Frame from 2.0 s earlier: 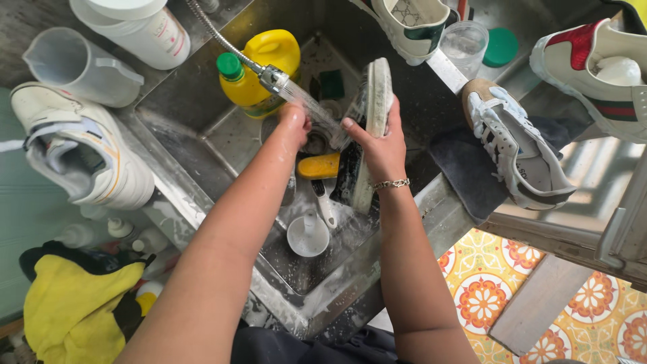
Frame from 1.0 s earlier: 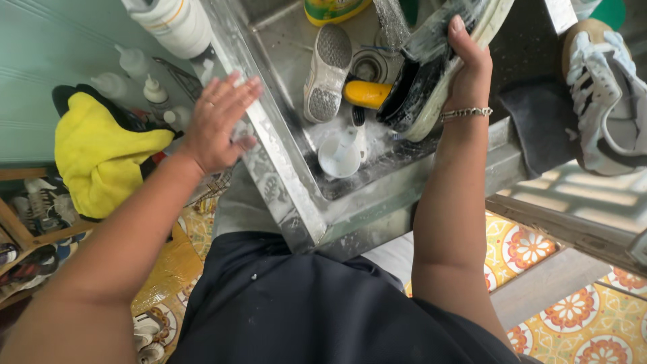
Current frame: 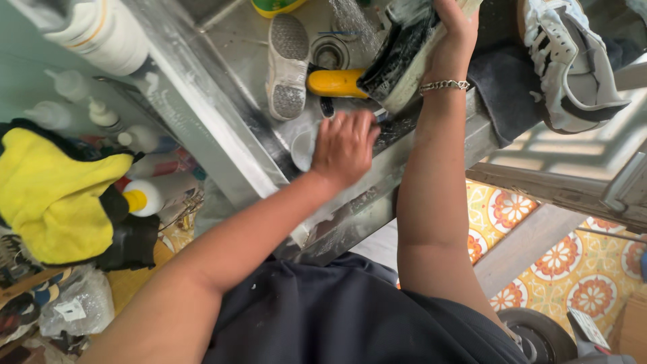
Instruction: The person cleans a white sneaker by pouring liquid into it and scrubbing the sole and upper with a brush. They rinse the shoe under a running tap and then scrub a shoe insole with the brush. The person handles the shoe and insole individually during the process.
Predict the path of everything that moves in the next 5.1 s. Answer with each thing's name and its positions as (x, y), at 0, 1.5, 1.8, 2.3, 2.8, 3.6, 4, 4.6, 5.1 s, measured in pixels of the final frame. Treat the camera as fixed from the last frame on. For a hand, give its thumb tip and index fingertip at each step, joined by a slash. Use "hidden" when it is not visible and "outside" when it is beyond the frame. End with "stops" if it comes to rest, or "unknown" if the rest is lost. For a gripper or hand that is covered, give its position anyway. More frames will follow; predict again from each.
black slip-on shoe with cream sole: (409, 51) (420, 19) (414, 25) (375, 61) (362, 77) (360, 74) (352, 68) (355, 58) (354, 58)
left hand: (372, 133)/(369, 120) outside outside/(347, 5) (342, 17)/(337, 38) (346, 13)/(365, 29) outside/(351, 16) (369, 20)/(355, 3) (359, 19)/outside (361, 23)/outside
right hand: outside (399, 12)/outside (396, 11)/outside (361, 32)/(403, 11) (356, 39)/(357, 42) (370, 24)/(357, 42) (364, 37)/(357, 31) (366, 31)/(359, 15) (373, 36)/(366, 18)

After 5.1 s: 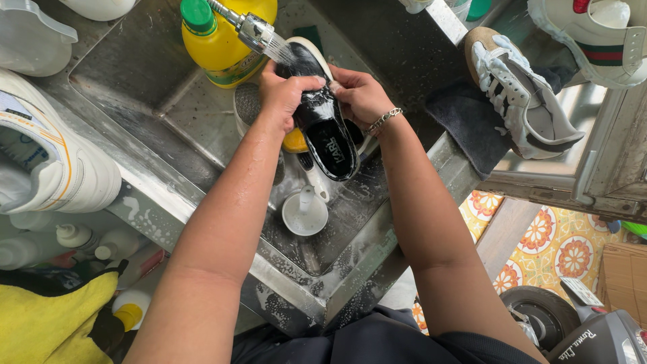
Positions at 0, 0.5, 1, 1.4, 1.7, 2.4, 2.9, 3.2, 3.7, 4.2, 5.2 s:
black slip-on shoe with cream sole: (318, 111) (322, 111) (331, 104) (330, 107) (324, 118) (316, 90) (321, 60) (330, 49) (328, 46) (309, 66) (318, 59)
left hand: (319, 80)/(301, 56) (324, 77)/(302, 56) (343, 56)/(320, 25) (338, 57)/(315, 24) (321, 54)/(303, 51) (287, 55)/(291, 40) (296, 45)/(294, 33) (300, 52)/(296, 38) (296, 69)/(295, 37) (291, 79)/(297, 72) (293, 50)/(302, 56)
right hand: (332, 86)/(319, 69) (333, 85)/(319, 70) (357, 88)/(340, 59) (357, 87)/(343, 57) (316, 105)/(322, 78) (317, 62)/(313, 67) (330, 40)/(328, 35) (338, 35)/(346, 22) (346, 30)/(344, 26) (314, 57)/(316, 36) (328, 41)/(311, 55)

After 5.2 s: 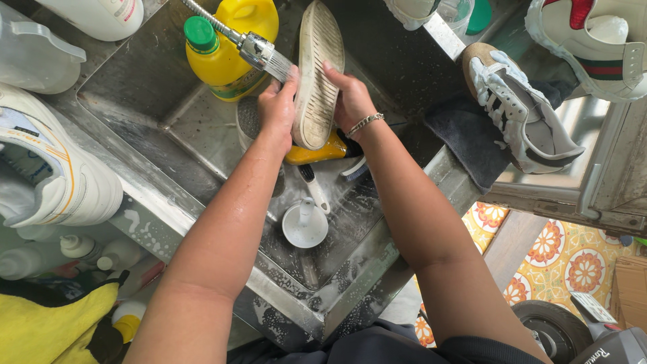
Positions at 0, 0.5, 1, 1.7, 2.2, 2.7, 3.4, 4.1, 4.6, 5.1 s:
black slip-on shoe with cream sole: (317, 79) (322, 86) (330, 83) (325, 97) (321, 99) (316, 101) (321, 106) (322, 77) (354, 49) (326, 126)
left hand: (294, 70)/(303, 76) (324, 81)/(319, 80) (321, 81)/(329, 70) (322, 74)/(327, 81) (329, 78)/(307, 67) (327, 79)/(304, 66) (331, 88)/(325, 66) (266, 50)/(270, 50) (311, 66)/(332, 66) (305, 65)/(333, 47)
right hand: (327, 63)/(311, 75) (326, 77)/(315, 88) (340, 67)/(326, 77) (331, 73)/(316, 90) (330, 77)/(310, 90) (327, 79)/(303, 91) (332, 64)/(310, 78) (324, 107)/(320, 87) (344, 77)/(363, 44) (329, 102)/(342, 93)

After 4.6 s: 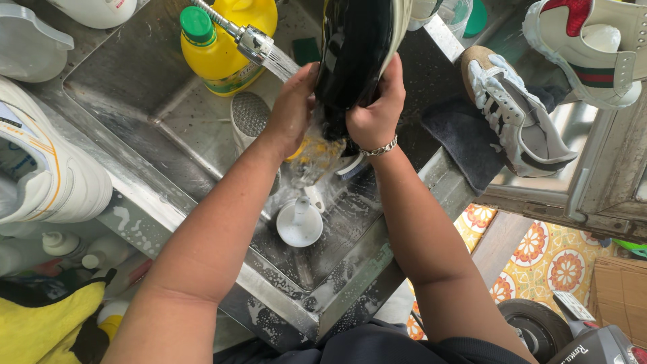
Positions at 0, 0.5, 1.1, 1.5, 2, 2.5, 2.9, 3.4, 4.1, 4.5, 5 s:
black slip-on shoe with cream sole: (359, 51) (329, 130) (324, 127) (310, 117) (312, 97) (320, 106) (323, 90) (333, 83) (336, 91) (338, 86) (331, 69)
scrub brush with gray and white handle: (311, 192) (311, 192) (311, 192) (311, 192) (311, 192) (311, 192) (311, 192) (311, 192) (311, 192) (311, 192) (299, 166)
left hand: (314, 67)/(334, 67) (310, 66)/(339, 48) (319, 79)/(312, 78) (294, 61)/(290, 55) (290, 55)/(290, 49) (306, 104)/(303, 91) (302, 106)/(309, 73) (311, 115)/(316, 52) (295, 64)/(346, 78) (290, 64)/(341, 76) (277, 52)/(327, 57)
right hand: (348, 79)/(369, 47) (334, 106)/(349, 98) (326, 147)/(321, 131) (305, 132)/(305, 120) (327, 120)/(326, 95) (329, 114)/(330, 108) (325, 111)/(327, 96) (330, 107)/(339, 88) (405, 82)/(361, 83) (313, 144)/(308, 132) (283, 153)/(282, 145)

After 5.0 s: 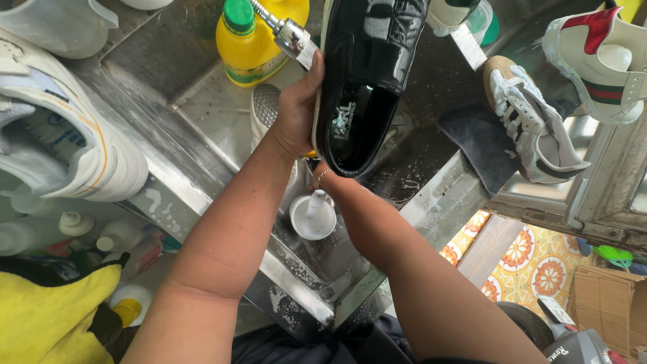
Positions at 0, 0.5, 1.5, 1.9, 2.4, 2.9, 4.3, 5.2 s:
black slip-on shoe with cream sole: (366, 73) (362, 63) (394, 100) (389, 99) (364, 83) (414, 101) (365, 114) (446, 268)
scrub brush with gray and white handle: (312, 165) (381, 155) (390, 151) (390, 153) (462, 131) (348, 172) (353, 176) (353, 176)
left hand: (316, 53)/(362, 60) (312, 37)/(368, 45) (368, 66)/(406, 85) (362, 64)/(400, 79) (326, 50)/(368, 55) (386, 143)/(400, 79) (323, 89)/(345, 97) (260, 201)/(258, 190)
right hand: (296, 152)/(295, 143) (379, 172)/(379, 154) (394, 155)/(403, 148) (386, 164)/(395, 150) (443, 140)/(459, 134) (355, 148)/(358, 144) (362, 149)/(401, 109) (434, 284)/(440, 283)

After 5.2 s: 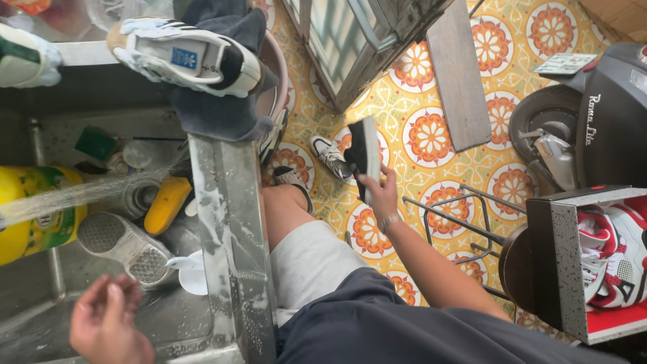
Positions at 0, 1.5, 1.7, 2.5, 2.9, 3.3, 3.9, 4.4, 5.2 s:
small white sneaker with gray tread: (124, 251) (124, 251) (124, 251) (124, 251) (124, 225) (128, 215) (61, 285) (75, 253) (82, 259)
yellow and black insole: (167, 204) (167, 204) (167, 204) (167, 204) (167, 204) (167, 204) (167, 204) (136, 200) (111, 239)
left hand: (117, 290)/(111, 283) outside outside outside (150, 216)/(156, 218) (159, 206)/(159, 213) (77, 284)/(86, 271) (129, 246)/(86, 253) (92, 247)/(98, 230)
right hand: (362, 178)/(378, 166) (366, 220)/(367, 214) (338, 195)/(337, 185) (326, 206)/(321, 195) (306, 196)/(300, 185) (325, 210)/(319, 199) (305, 225)/(296, 216) (161, 204)/(148, 191) (136, 232)/(111, 234)

